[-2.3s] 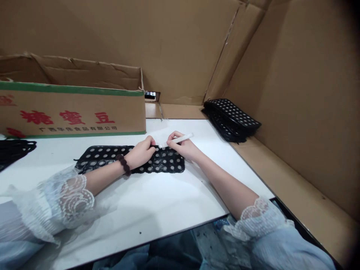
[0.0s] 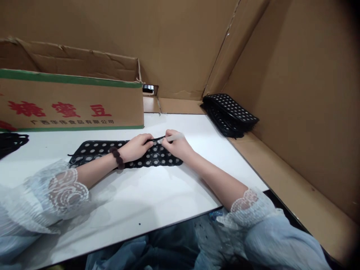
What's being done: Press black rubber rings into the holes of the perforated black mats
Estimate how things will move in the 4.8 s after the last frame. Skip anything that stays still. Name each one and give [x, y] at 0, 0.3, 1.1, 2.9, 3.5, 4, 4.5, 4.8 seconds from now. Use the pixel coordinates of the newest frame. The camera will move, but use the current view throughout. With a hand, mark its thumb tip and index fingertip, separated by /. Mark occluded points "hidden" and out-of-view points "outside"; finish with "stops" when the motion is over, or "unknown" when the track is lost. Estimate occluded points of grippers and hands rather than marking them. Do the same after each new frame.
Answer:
slim white hand tool: [173, 138] [175, 140] [170, 147] [184, 130] [181, 131] [185, 133] [176, 135] [175, 138]
left hand: [155, 142]/[155, 145] [157, 143]/[156, 145] [155, 147]/[148, 149] unknown
right hand: [167, 139]/[170, 142] [169, 144]/[173, 146] [164, 145]/[167, 148] [176, 128]/[179, 137] [174, 129]/[177, 138] [177, 133]/[180, 136] [169, 135]/[171, 139] [168, 142]/[170, 141]

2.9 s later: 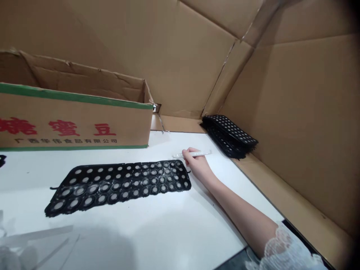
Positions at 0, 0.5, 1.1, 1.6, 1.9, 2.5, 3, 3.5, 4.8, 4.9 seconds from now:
black perforated rubber mat: [123, 184] [123, 184] [123, 184] [135, 179] [135, 180] [130, 181] [131, 181] stops
slim white hand tool: [193, 154] [191, 156] [194, 157] [186, 160] [183, 163] [177, 162] [176, 163] [176, 161] [180, 165] [180, 166]
right hand: [184, 152]/[187, 162] [183, 153]/[187, 163] [185, 157]/[188, 161] [179, 160]/[180, 164] [176, 167]/[178, 166] [173, 168]/[174, 164] [172, 165]/[173, 165] [172, 164]/[173, 164] [174, 168]/[178, 163] [174, 169]/[179, 163]

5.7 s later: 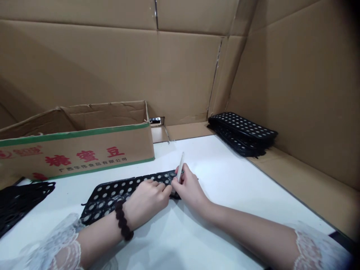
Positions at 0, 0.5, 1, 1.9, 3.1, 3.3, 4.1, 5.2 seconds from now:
slim white hand tool: [179, 170] [181, 172] [190, 169] [190, 170] [189, 168] [189, 168] [190, 167] [185, 168]
left hand: [166, 194]/[164, 198] [165, 191]/[163, 195] [172, 193]/[171, 195] [175, 191]/[172, 197] [172, 185]/[173, 190] [171, 186]/[173, 190] [169, 189]/[172, 188] [171, 186]/[172, 185]
right hand: [177, 180]/[178, 176] [178, 179]/[178, 176] [185, 172]/[187, 169] [187, 179]/[187, 176] [185, 172]/[186, 170] [185, 172]/[186, 170] [185, 171]/[186, 168] [183, 175]/[183, 171]

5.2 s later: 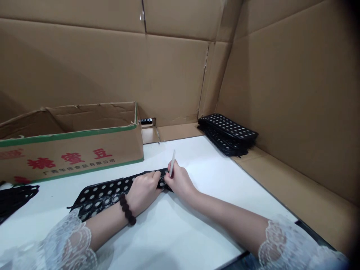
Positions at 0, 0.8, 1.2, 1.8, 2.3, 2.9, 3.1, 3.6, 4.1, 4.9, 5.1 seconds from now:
slim white hand tool: [171, 167] [179, 179] [180, 178] [181, 171] [179, 177] [172, 182] [179, 171] [180, 174] [180, 175] [182, 170] [184, 170]
left hand: [156, 185]/[157, 184] [154, 177]/[159, 174] [154, 176]/[160, 171] [156, 174]/[159, 176] [156, 173]/[155, 177] [155, 175]/[153, 177] [155, 174]/[156, 176] [159, 180]/[160, 178] [159, 179]/[155, 180] [158, 179]/[158, 178] [158, 172]/[158, 177]
right hand: [169, 174]/[168, 170] [168, 182]/[171, 184] [169, 181]/[169, 185] [170, 168]/[171, 173] [168, 172]/[170, 176] [165, 171]/[166, 174] [168, 170]/[172, 174] [170, 175]/[173, 174] [168, 173]/[172, 177] [170, 167]/[176, 172] [172, 165]/[177, 171]

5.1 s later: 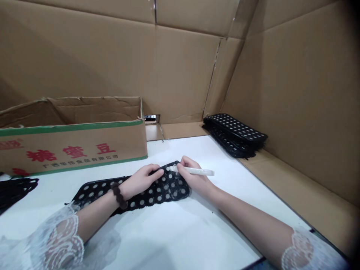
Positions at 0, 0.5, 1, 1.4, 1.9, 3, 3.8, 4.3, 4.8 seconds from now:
slim white hand tool: [192, 171] [193, 171] [192, 171] [185, 179] [189, 170] [193, 172] [192, 169] [189, 178] [192, 171]
right hand: [180, 164]/[184, 171] [181, 164]/[186, 171] [179, 164]/[185, 172] [172, 171]/[177, 175] [176, 167]/[181, 171] [179, 172]/[187, 174] [178, 170]/[185, 173] [175, 174]/[183, 177] [178, 172]/[185, 175]

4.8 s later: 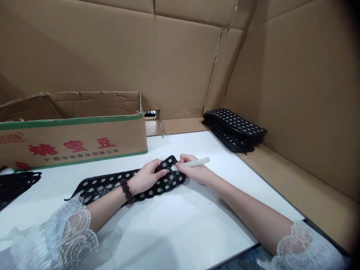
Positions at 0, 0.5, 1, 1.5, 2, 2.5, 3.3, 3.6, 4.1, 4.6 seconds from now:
slim white hand tool: [191, 164] [192, 164] [191, 169] [186, 178] [190, 160] [192, 159] [188, 159] [183, 161] [184, 164] [186, 162]
left hand: [168, 169]/[166, 171] [172, 178]/[166, 175] [170, 175]/[165, 175] [170, 171]/[168, 172] [171, 171]/[173, 168] [170, 171]/[169, 162] [174, 177]/[171, 170] [168, 172]/[170, 171] stops
right hand: [177, 165]/[184, 168] [180, 168]/[187, 169] [178, 170]/[184, 171] [177, 169]/[181, 172] [176, 161]/[182, 168] [179, 160]/[187, 162] [181, 157]/[185, 162] [183, 153]/[183, 161] [182, 161]/[188, 169] [182, 157]/[184, 168]

